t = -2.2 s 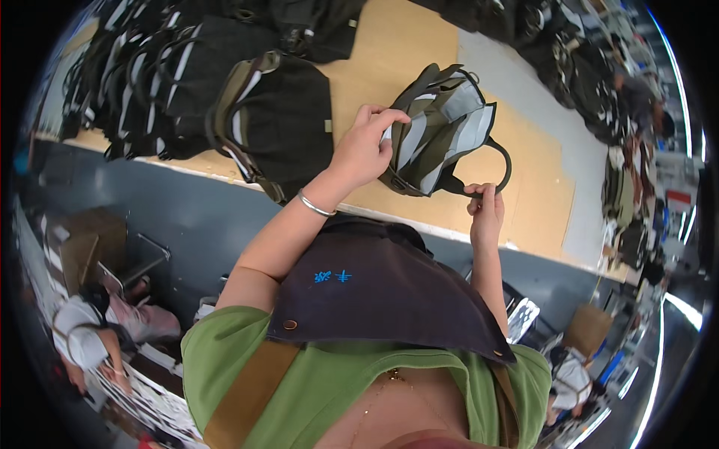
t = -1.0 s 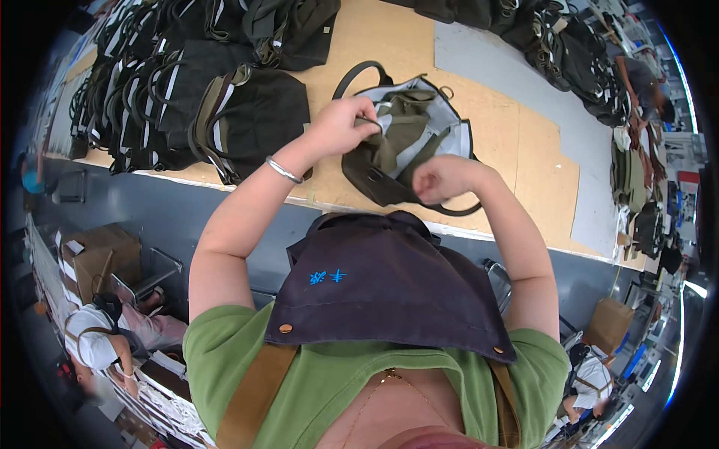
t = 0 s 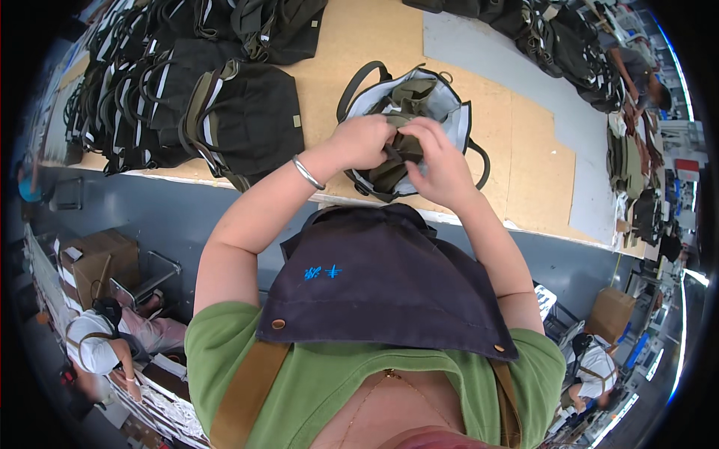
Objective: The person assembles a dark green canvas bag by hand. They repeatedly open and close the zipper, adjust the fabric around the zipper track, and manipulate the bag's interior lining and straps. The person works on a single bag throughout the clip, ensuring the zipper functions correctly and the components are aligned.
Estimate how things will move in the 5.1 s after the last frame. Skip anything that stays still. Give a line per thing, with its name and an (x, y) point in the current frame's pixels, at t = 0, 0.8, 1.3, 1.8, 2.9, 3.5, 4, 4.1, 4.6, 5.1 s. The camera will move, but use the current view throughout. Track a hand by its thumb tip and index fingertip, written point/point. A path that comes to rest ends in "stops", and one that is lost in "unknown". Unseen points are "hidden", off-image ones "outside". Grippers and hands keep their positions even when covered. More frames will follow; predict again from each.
dark green canvas bag with light lining: (407, 135) (404, 136) (400, 134) (396, 130) (396, 134) (400, 135) (400, 134) (401, 134) (390, 134) (391, 134)
left hand: (381, 157)/(381, 146) (382, 164)/(385, 153) (372, 157)/(375, 148) (384, 153)/(377, 149) (391, 166)/(382, 159) (400, 159)/(396, 160) (398, 158)/(395, 157) (398, 159)/(396, 159) (387, 151)/(384, 151) (388, 155)/(386, 155)
right hand: (411, 164)/(407, 133) (420, 135)/(417, 138) (407, 168)/(400, 147) (404, 142)/(396, 132) (408, 141)/(411, 145) (411, 149)/(412, 151) (410, 157)/(416, 146) (409, 158)/(414, 151) (407, 150)/(415, 142) (400, 161)/(406, 157)

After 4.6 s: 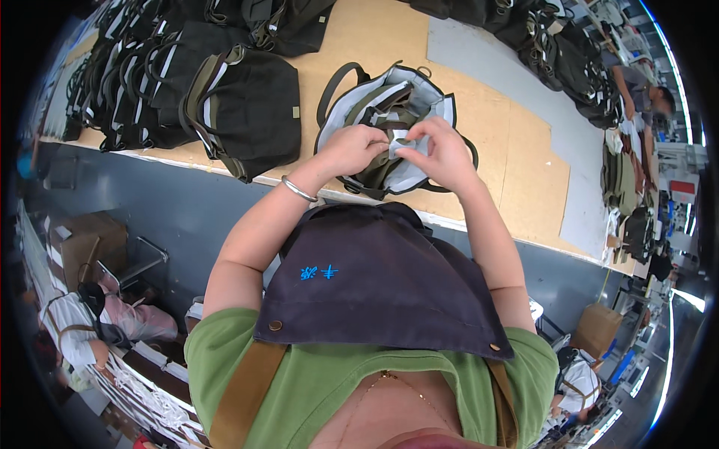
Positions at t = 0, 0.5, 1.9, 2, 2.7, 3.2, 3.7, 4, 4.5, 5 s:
dark green canvas bag with light lining: (389, 130) (390, 131) (393, 129) (393, 128) (392, 144) (393, 143) (393, 139) (394, 139) (393, 141) (387, 145)
left hand: (385, 147)/(381, 147) (385, 151)/(383, 152) (383, 194)/(383, 185) (386, 190)/(387, 181) (406, 159)/(399, 151) (408, 161)/(398, 154) (410, 159)/(397, 156) (410, 159)/(396, 156) (411, 163)/(399, 152) (409, 136)/(402, 118)
right hand: (405, 147)/(413, 140) (396, 158)/(403, 155) (390, 158)/(389, 155) (393, 153)/(392, 152) (420, 144)/(411, 141) (429, 146)/(415, 145) (430, 147)/(418, 147) (431, 148)/(422, 147) (428, 160)/(418, 151) (420, 154)/(422, 130)

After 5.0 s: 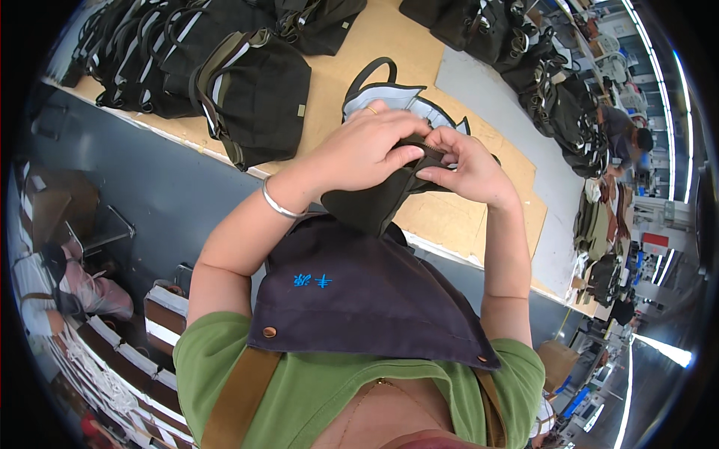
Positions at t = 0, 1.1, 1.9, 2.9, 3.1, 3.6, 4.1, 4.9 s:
left hand: (417, 156)/(413, 138) (407, 150)/(412, 143) (401, 150)/(404, 146) (410, 155)/(413, 146) (413, 163)/(408, 145) (415, 180)/(410, 173) (420, 178)/(414, 168) (411, 161)/(403, 151)
right hand: (421, 175)/(427, 153) (423, 158)/(430, 155) (421, 154)/(428, 153) (426, 158)/(436, 133) (430, 159)/(443, 132) (433, 164)/(448, 142) (433, 164)/(447, 144) (425, 162)/(434, 140)

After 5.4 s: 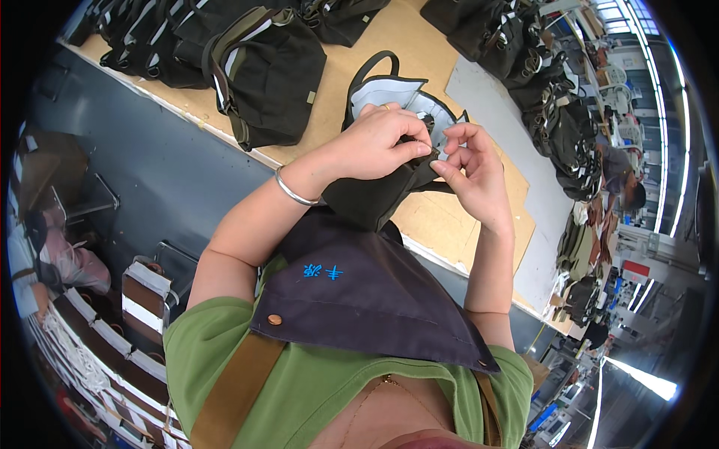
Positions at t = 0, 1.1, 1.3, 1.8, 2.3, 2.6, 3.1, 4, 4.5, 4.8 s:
dark green canvas bag with light lining: (389, 157) (390, 157) (391, 157) (389, 158) (396, 151) (395, 150) (394, 149) (396, 148) (390, 159) (411, 150)
left hand: (424, 151)/(419, 150) (424, 150)/(421, 148) (421, 153)/(420, 150) (419, 153)/(416, 147) (417, 173)/(414, 161) (417, 174)/(413, 168) (410, 171)/(402, 165) (413, 178)/(405, 170) (344, 133)/(365, 125) (375, 178)/(387, 171)
right hand: (433, 166)/(445, 134) (432, 163)/(444, 135) (432, 163)/(444, 135) (429, 161)/(446, 120) (433, 165)/(445, 128) (431, 167)/(441, 131) (426, 167)/(429, 131) (424, 159)/(428, 133) (420, 178)/(422, 149) (456, 191)/(453, 177)

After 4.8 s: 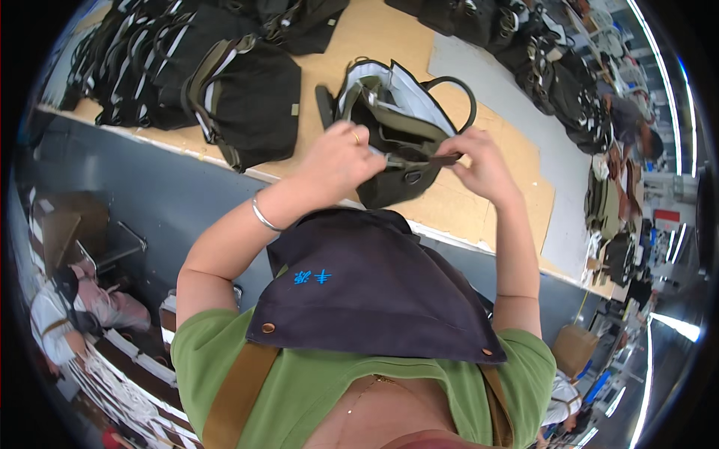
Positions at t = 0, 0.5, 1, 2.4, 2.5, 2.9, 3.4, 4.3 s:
dark green canvas bag with light lining: (393, 137) (390, 133) (387, 134) (407, 158) stops
left hand: (363, 173)/(373, 163) (370, 173)/(387, 163) (365, 155)/(375, 143) (390, 155)/(386, 137) stops
right hand: (451, 168)/(443, 154) (436, 182)/(437, 178) (393, 187)/(393, 177) (420, 153)/(416, 149) (420, 153)/(417, 150) (419, 156)/(412, 151) (421, 159)/(413, 154) (419, 165)/(411, 160)

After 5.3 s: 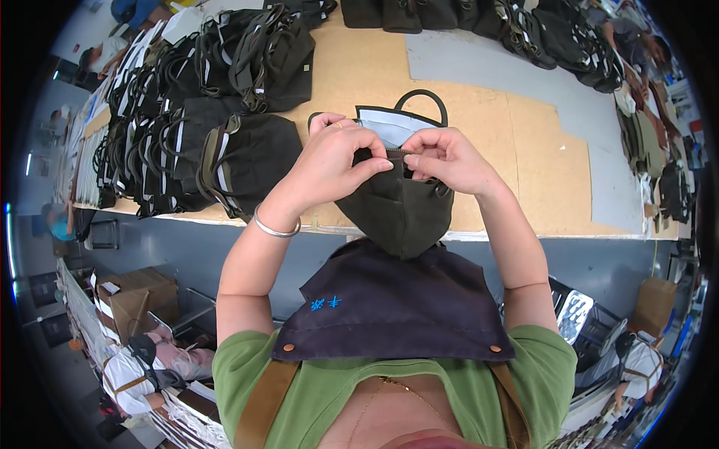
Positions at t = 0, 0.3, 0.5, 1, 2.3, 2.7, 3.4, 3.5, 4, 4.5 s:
dark green canvas bag with light lining: (398, 182) (395, 182) (396, 182) (395, 184) (389, 188) (381, 188) (393, 177) (399, 164) (389, 156) (405, 159)
left hand: (382, 168)/(371, 162) (387, 165)/(373, 161) (388, 167)/(372, 162) (388, 162)/(376, 158) (358, 172)/(357, 158) (374, 186)/(384, 167) (388, 209)/(391, 205) (389, 213)/(396, 207) (402, 209)/(405, 185) (399, 173)/(396, 160)
right hand: (405, 160)/(400, 158) (405, 159)/(401, 157) (405, 160)/(400, 158) (404, 167)/(401, 162) (417, 201)/(418, 176) (418, 189)/(412, 176) (415, 207)/(412, 198) (419, 208)/(415, 201) (409, 166)/(424, 125) (430, 144)/(406, 132)

